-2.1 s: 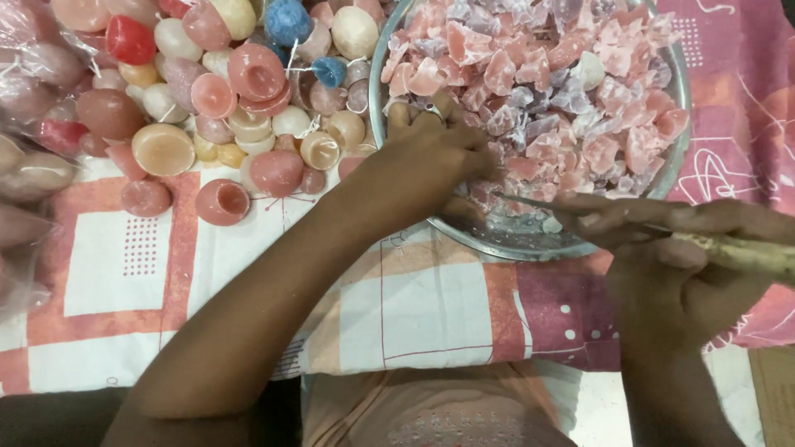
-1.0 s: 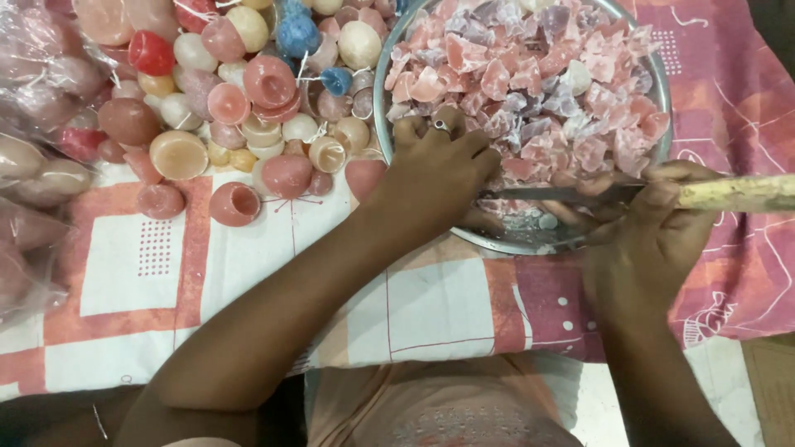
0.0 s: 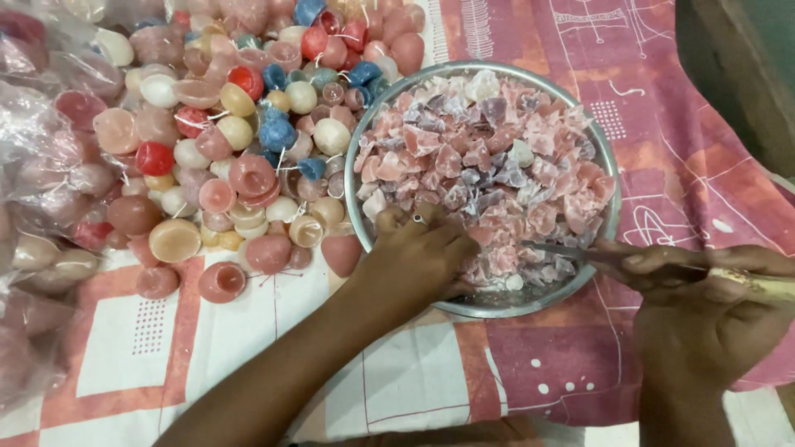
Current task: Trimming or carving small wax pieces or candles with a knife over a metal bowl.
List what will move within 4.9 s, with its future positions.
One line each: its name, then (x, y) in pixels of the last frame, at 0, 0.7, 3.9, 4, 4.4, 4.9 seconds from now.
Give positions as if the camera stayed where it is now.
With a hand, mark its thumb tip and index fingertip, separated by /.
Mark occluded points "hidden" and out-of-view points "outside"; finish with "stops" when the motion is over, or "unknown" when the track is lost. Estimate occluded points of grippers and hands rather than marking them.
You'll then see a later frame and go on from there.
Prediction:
knife with pale worn handle: (708, 273) (703, 234) hidden hidden (626, 218) (679, 264)
dusky pink hollow wax cup: (222, 282) (222, 282) hidden (233, 258) (257, 271) (514, 258)
left hand: (464, 296)/(471, 252) (496, 165)/(507, 130) (280, 265)/(268, 212) (262, 274)/(245, 218) (282, 302)/(270, 236) (512, 278)/(525, 237)
right hand: (730, 283)/(702, 274) (740, 237)/(671, 231) unknown

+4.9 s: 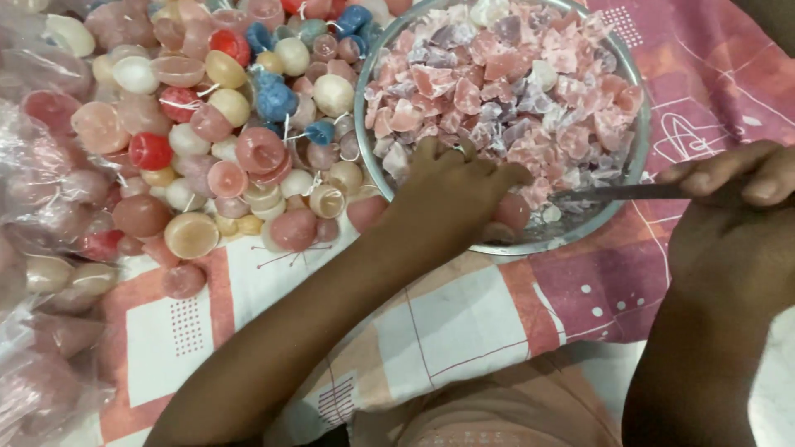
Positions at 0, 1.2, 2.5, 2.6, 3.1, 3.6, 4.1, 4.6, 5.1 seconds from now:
knife with pale worn handle: (683, 190) (746, 157) (706, 30) (723, 34) (785, 186) (773, 174) (735, 170) (779, 148) (710, 181)
dusky pink hollow wax cup: (509, 214) (513, 185) (510, 178) (510, 178) (510, 178) (499, 191) (496, 202) stops
left hand: (510, 236)/(518, 189) (508, 208)/(523, 164) (542, 30)/(547, 9) (538, 57)/(547, 19) (518, 107)/(525, 55) (496, 213)/(504, 176) (485, 227)/(501, 178) (492, 220)/(502, 177) (488, 217)/(502, 174)
right hand: outside/(744, 207) (760, 129)/(746, 142) (694, 12)/(698, 12) (704, 18)/(705, 19) (791, 164)/(767, 175) (767, 158)/(762, 154) (740, 143)/(723, 161) outside/(755, 148) outside/(689, 189)

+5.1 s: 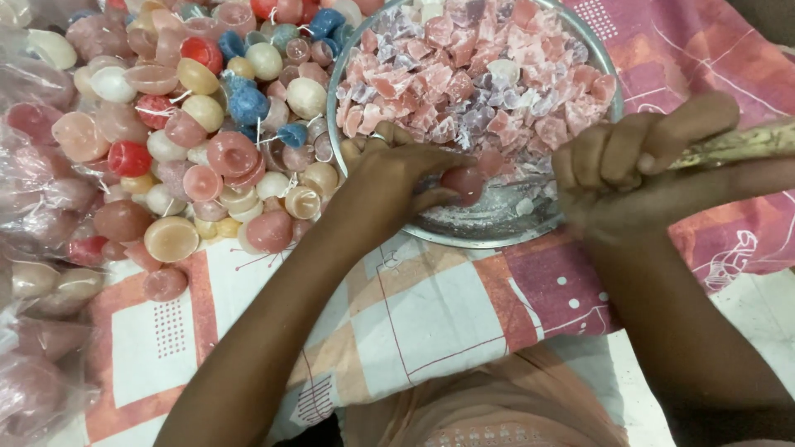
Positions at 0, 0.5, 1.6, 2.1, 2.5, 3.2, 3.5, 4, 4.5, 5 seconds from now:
knife with pale worn handle: (677, 158) (647, 181) (497, 155) (499, 147) (529, 104) (758, 96) (666, 106) (707, 123) (662, 176) (580, 153)
dusky pink hollow wax cup: (462, 183) (459, 188) (447, 199) (448, 195) (449, 191) (463, 190) (470, 190) (460, 191) (457, 196) (449, 194)
left hand: (459, 203)/(470, 159) (454, 205)/(464, 165) (442, 214)/(443, 186) (442, 208)/(448, 179) (447, 214)/(454, 180) (491, 272)/(487, 237) (468, 184)/(473, 171) (448, 203)/(460, 153) (457, 212)/(449, 176) (462, 218)/(468, 167)
right hand: outside/(656, 167) (786, 216)/(625, 183) (568, 142)/(491, 181) (565, 131)/(493, 170) (594, 80)/(521, 134) outside/(743, 90) (713, 86)/(662, 96) (785, 125)/(700, 109) (770, 218)/(635, 173) (687, 180)/(555, 166)

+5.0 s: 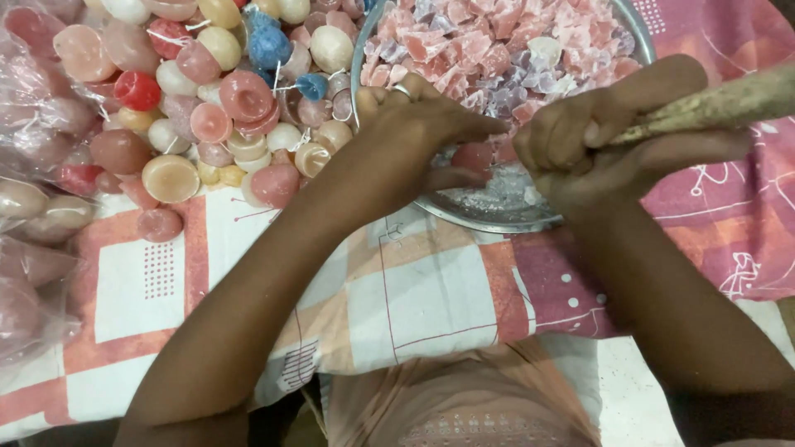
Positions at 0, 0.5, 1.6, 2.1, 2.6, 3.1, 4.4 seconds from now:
knife with pale worn handle: (619, 135) (564, 139) (618, 137) (560, 131) (561, 110) (731, 121) (656, 146)
left hand: (481, 189)/(496, 135) (493, 181)/(484, 161) (459, 192)/(487, 150) (467, 197)/(481, 157) (468, 192)/(485, 156) (468, 189)/(488, 143) (461, 189)/(483, 150)
right hand: (729, 177)/(588, 148) (630, 151)/(548, 147) (745, 167)/(595, 153) (643, 129)/(544, 135) (629, 104)/(544, 115) outside/(676, 133) (705, 148)/(590, 135)

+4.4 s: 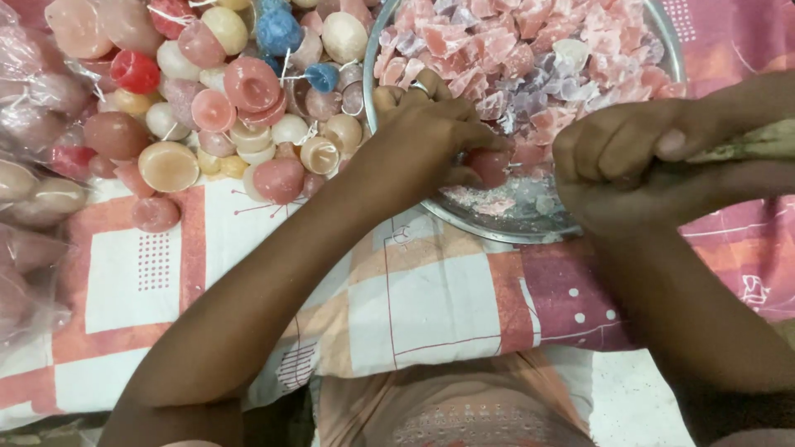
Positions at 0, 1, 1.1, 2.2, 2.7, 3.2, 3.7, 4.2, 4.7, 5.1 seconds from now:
knife with pale worn handle: (689, 154) (764, 134) (760, 136) (736, 127) (729, 134) (718, 144) (625, 160) (599, 162) (546, 170) (781, 120)
dusky pink hollow wax cup: (486, 166) (504, 163) (504, 163) (504, 163) (504, 163) (508, 166) (497, 174) (493, 178) (489, 178) (496, 163)
left hand: (477, 187)/(504, 147) (467, 146)/(467, 160) (469, 137)/(457, 166) (490, 137)/(511, 135) (499, 135)/(521, 127) (505, 178)/(525, 142) (493, 179)/(517, 157) (482, 172)/(510, 160) (486, 169)/(501, 160) (502, 180)/(512, 148)
right hand: (742, 159)/(620, 139) outside/(714, 144) outside/(717, 137) outside/(698, 136) outside/(681, 154) outside/(686, 148) (743, 196)/(598, 161) (678, 196)/(573, 156) (615, 152)/(539, 138) outside/(720, 124)

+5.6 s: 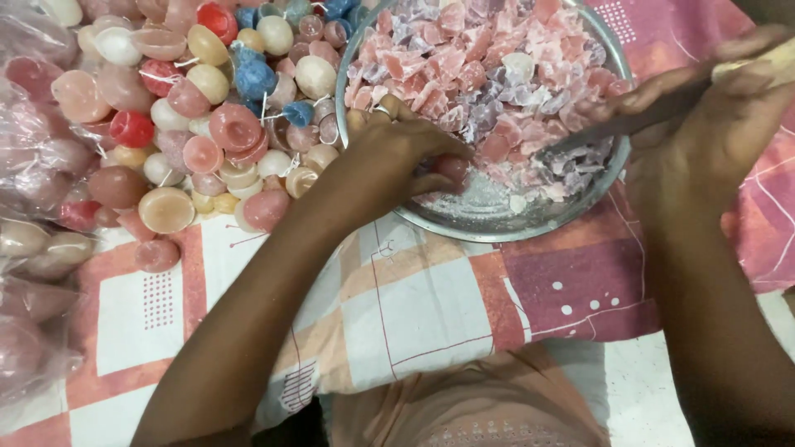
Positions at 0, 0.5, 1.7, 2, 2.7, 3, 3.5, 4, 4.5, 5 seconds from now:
knife with pale worn handle: (711, 77) (769, 45) (699, 147) (660, 167) (546, 149) (538, 152) (577, 92) (639, 98) (711, 27) outside
dusky pink hollow wax cup: (448, 173) (460, 172) (466, 179) (467, 182) (458, 190) (457, 189) (464, 182) (454, 176) (471, 155) (487, 135)
left hand: (454, 194)/(467, 156) (465, 196)/(475, 154) (463, 186)/(470, 157) (457, 194)/(473, 160) (451, 203)/(459, 179) (452, 203)/(461, 177) (462, 201)/(470, 164) (464, 186)/(469, 145) (513, 148)/(524, 95) (538, 85)/outside
right hand: (770, 74)/(683, 91) (786, 67)/(718, 52) (776, 187)/(647, 161) (765, 210)/(633, 167) (581, 168)/(521, 155) (582, 164)/(521, 148) (633, 76)/(569, 86) (678, 71)/(651, 78) (700, 1)/outside outside

